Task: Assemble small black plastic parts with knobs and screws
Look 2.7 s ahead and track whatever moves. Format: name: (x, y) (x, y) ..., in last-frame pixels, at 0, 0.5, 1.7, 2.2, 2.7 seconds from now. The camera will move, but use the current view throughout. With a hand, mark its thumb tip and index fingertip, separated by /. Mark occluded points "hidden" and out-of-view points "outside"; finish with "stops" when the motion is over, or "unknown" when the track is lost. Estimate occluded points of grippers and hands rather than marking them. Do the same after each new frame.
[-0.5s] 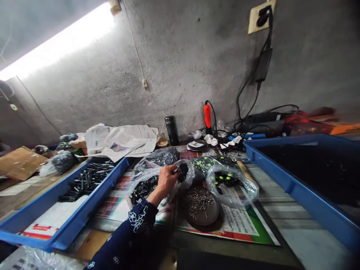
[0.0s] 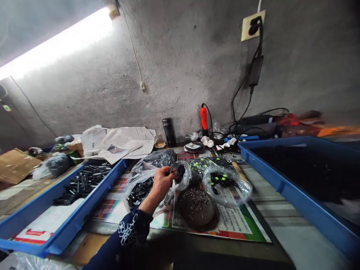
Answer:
short black plastic piece: (173, 170) (177, 196) outside outside outside
left hand: (177, 168)/(176, 175) (194, 204)/(188, 202) outside outside outside

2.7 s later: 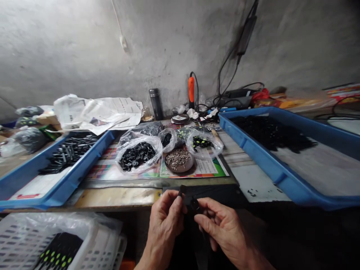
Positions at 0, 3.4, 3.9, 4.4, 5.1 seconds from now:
long black plastic part: (194, 205) hidden hidden (137, 201) (167, 212)
short black plastic piece: (182, 193) hidden hidden (138, 196) (170, 204)
round black knob: hidden hidden (135, 156) (143, 171) (172, 201)
right hand: (192, 213)/(189, 210) (136, 163)/(135, 163) (136, 157)/(134, 158) (140, 166)/(146, 166) (170, 192)/(176, 193)

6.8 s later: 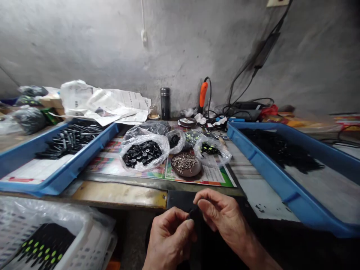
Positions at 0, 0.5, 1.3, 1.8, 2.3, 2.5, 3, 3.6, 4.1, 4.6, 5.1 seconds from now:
long black plastic part: (191, 214) (172, 199) (173, 200) (182, 206) (184, 212) (184, 213) (184, 214) (185, 214) (189, 217) (193, 221) (189, 217)
short black plastic piece: (195, 209) (175, 191) (176, 192) (185, 196) (187, 201) (188, 201) (188, 203) (189, 203) (193, 204) stops
round black knob: (192, 214) (173, 199) (174, 199) (182, 205) (184, 210) (184, 211) (185, 211) (186, 211) (189, 214) (193, 218) (189, 215)
small metal screw: hidden hidden hidden (186, 206) (186, 212) hidden hidden hidden hidden (193, 218) hidden
left hand: (198, 217)/(191, 225) (174, 201)/(170, 210) (176, 201)/(172, 210) (185, 207)/(182, 217) (190, 213)/(185, 219) (190, 216)/(187, 221) (193, 216)/(190, 227) (192, 220)/(188, 230) (195, 221)/(189, 230) (200, 224)/(192, 235) (197, 221)/(190, 232)
right hand: (195, 197)/(194, 207) (192, 176)/(190, 170) (189, 173)/(188, 178) (188, 206)/(188, 210) (192, 211)/(190, 216) (186, 210)/(191, 215) (183, 208)/(187, 217) (184, 213)/(185, 219) (187, 207)/(184, 207) (194, 201)/(193, 217) (186, 212)/(186, 213)

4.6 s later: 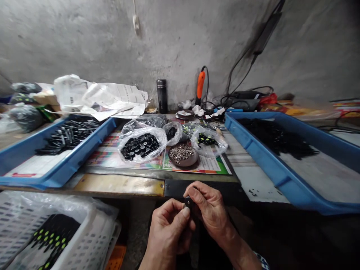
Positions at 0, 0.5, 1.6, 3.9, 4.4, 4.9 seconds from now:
long black plastic part: (188, 204) (184, 201) (191, 208) hidden (185, 184) (189, 193)
short black plastic piece: (188, 190) (189, 190) hidden hidden (188, 176) (192, 184)
round black knob: (188, 202) (184, 199) (192, 207) hidden (185, 185) (189, 194)
small metal screw: (188, 202) hidden (192, 207) hidden (185, 185) hidden
small black and green cap: hidden hidden hidden (206, 140) (199, 176) (193, 195)
right hand: (188, 186)/(188, 201) (181, 196)/(181, 198) (192, 192)/(189, 204) (207, 140)/(206, 142) (198, 175)/(197, 177) (191, 197)/(192, 199)

